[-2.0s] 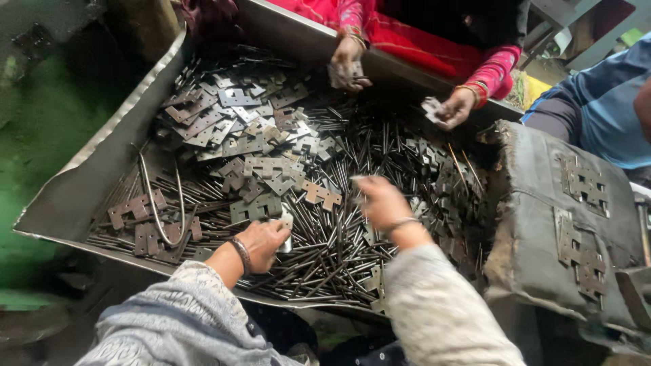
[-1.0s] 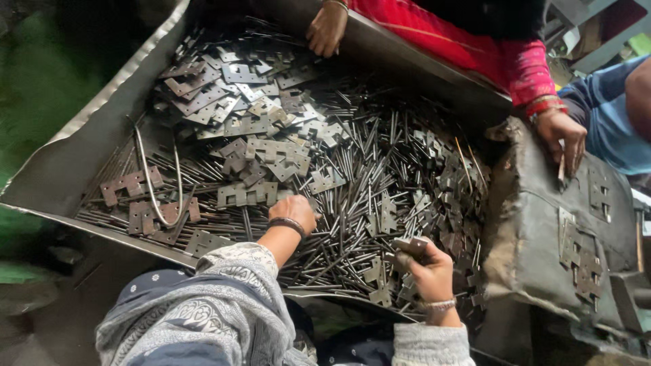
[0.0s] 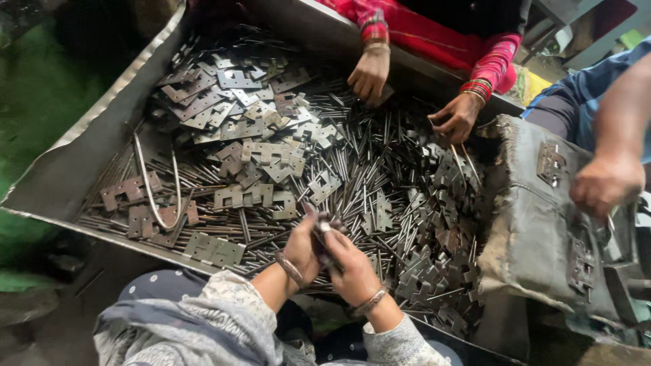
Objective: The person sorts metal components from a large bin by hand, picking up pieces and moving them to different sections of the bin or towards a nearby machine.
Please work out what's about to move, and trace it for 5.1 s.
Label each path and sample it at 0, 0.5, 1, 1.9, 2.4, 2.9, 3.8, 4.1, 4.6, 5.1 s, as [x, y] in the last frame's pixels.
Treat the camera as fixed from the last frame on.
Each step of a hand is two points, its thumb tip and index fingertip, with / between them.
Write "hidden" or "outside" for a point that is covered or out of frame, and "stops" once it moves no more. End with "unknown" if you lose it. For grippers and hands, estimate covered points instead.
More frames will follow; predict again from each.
steel hinge leaf with pin: [318, 232] [573, 221] [558, 224] [558, 224] [558, 224] [558, 224] hidden hidden hidden hidden
steel hinge leaf with pin: hidden hidden [292, 174] [258, 173] [330, 218] [592, 235] hidden hidden hidden hidden
notched steel hinge leaf: [323, 186] [323, 186] [324, 188] [420, 213] [346, 226] hidden hidden hidden hidden hidden
steel hinge leaf with pin: hidden hidden hidden hidden hidden [248, 190] [321, 204] [330, 217] [323, 218] [386, 242]
notched steel hinge leaf: hidden hidden hidden hidden hidden hidden hidden [413, 225] [396, 221] [389, 246]
left hand: [310, 210]/[331, 217] [284, 236]/[305, 200] [281, 179]/[278, 168] [286, 176]/[285, 174] [330, 215]/[340, 224] [250, 204]/[239, 179] [329, 206]/[324, 200] [318, 226]/[316, 222] [337, 216]/[337, 209] [347, 206]/[331, 190]
right hand: [336, 250]/[332, 220] [569, 231]/[579, 215] [344, 193]/[317, 175] [427, 212]/[424, 196] [355, 251]/[350, 222] [574, 243]/[586, 224] [381, 222]/[386, 212] [423, 234]/[422, 216] [402, 245]/[407, 221] [400, 251]/[394, 229]

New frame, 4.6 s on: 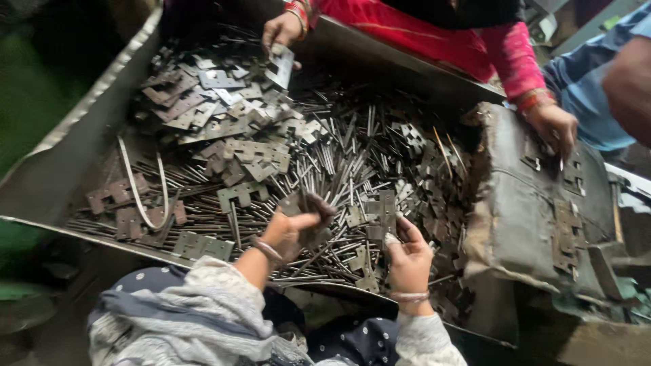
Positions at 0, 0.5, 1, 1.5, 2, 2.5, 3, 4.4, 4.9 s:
steel hinge leaf with pin: [308, 216] [374, 237] [438, 230] [494, 217] [543, 226] [543, 226] [543, 226] hidden hidden
notched steel hinge leaf: [381, 216] [376, 240] hidden hidden hidden hidden hidden hidden hidden
steel hinge leaf with pin: hidden hidden [264, 174] [308, 233] [269, 245] [280, 232] [324, 253] [331, 265] [463, 222]
notched steel hinge leaf: hidden hidden hidden hidden hidden hidden [409, 264] [367, 241] hidden
left hand: [322, 213]/[322, 206] [333, 203]/[317, 189] [243, 179]/[247, 165] [295, 236]/[304, 230] [270, 244]/[273, 218] [280, 242]/[286, 222] [305, 259]/[308, 254] [330, 252]/[339, 230] [311, 245]/[319, 209]
right hand: [388, 238]/[392, 215] [387, 244]/[381, 224] [445, 250]/[445, 231] [485, 233]/[491, 215] [407, 286]/[411, 242] [418, 284]/[416, 253] [426, 280]/[417, 264] [374, 256]/[378, 235] [463, 237]/[463, 221]

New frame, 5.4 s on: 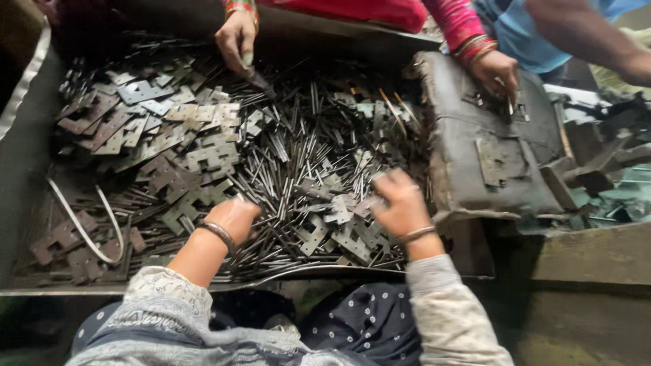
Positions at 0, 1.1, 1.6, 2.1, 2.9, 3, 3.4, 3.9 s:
steel hinge leaf with pin: hidden [260, 230] [289, 230] [497, 149] [472, 159] [472, 159] hidden hidden
notched steel hinge leaf: hidden [370, 217] [307, 247] hidden hidden hidden hidden hidden
steel hinge leaf with pin: hidden hidden hidden hidden [295, 226] [290, 212] [260, 223] [360, 193]
notched steel hinge leaf: hidden hidden hidden hidden hidden [324, 224] [323, 208] [362, 196]
left hand: [255, 231]/[253, 216] [251, 241]/[253, 230] [284, 215]/[299, 216] [236, 228]/[234, 221] [287, 231]/[293, 223] [285, 218]/[291, 215] [265, 208]/[276, 199] [279, 200]/[274, 202]
right hand: [379, 202]/[381, 182] [378, 224]/[375, 205] [312, 251]/[308, 225] [493, 169]/[500, 145] [320, 243]/[306, 227] [327, 229]/[316, 216] [335, 217]/[325, 204] [370, 210]/[374, 183]

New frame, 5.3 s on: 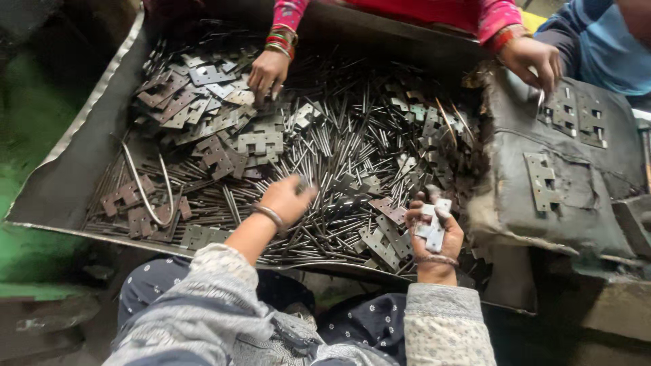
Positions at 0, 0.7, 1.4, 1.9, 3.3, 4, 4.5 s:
steel hinge leaf with pin: [303, 186] [294, 207] [573, 180] [552, 187] hidden hidden hidden
notched steel hinge leaf: [432, 224] [361, 196] hidden hidden hidden hidden hidden
steel hinge leaf with pin: hidden hidden hidden [217, 149] [303, 198] [452, 191] [551, 161]
notched steel hinge leaf: hidden hidden hidden [344, 190] [364, 193] [451, 198] hidden
left hand: [308, 196]/[306, 186] [287, 186]/[303, 186] [241, 176]/[222, 160] [225, 169]/[227, 156] [309, 182]/[317, 181] [248, 171]/[233, 155] [216, 175]/[216, 177]
right hand: [441, 205]/[433, 187] [359, 212]/[368, 182] [553, 186]/[565, 163] [361, 185]/[354, 164] [366, 211]/[369, 185] [465, 213]/[476, 190] [533, 177]/[533, 157]

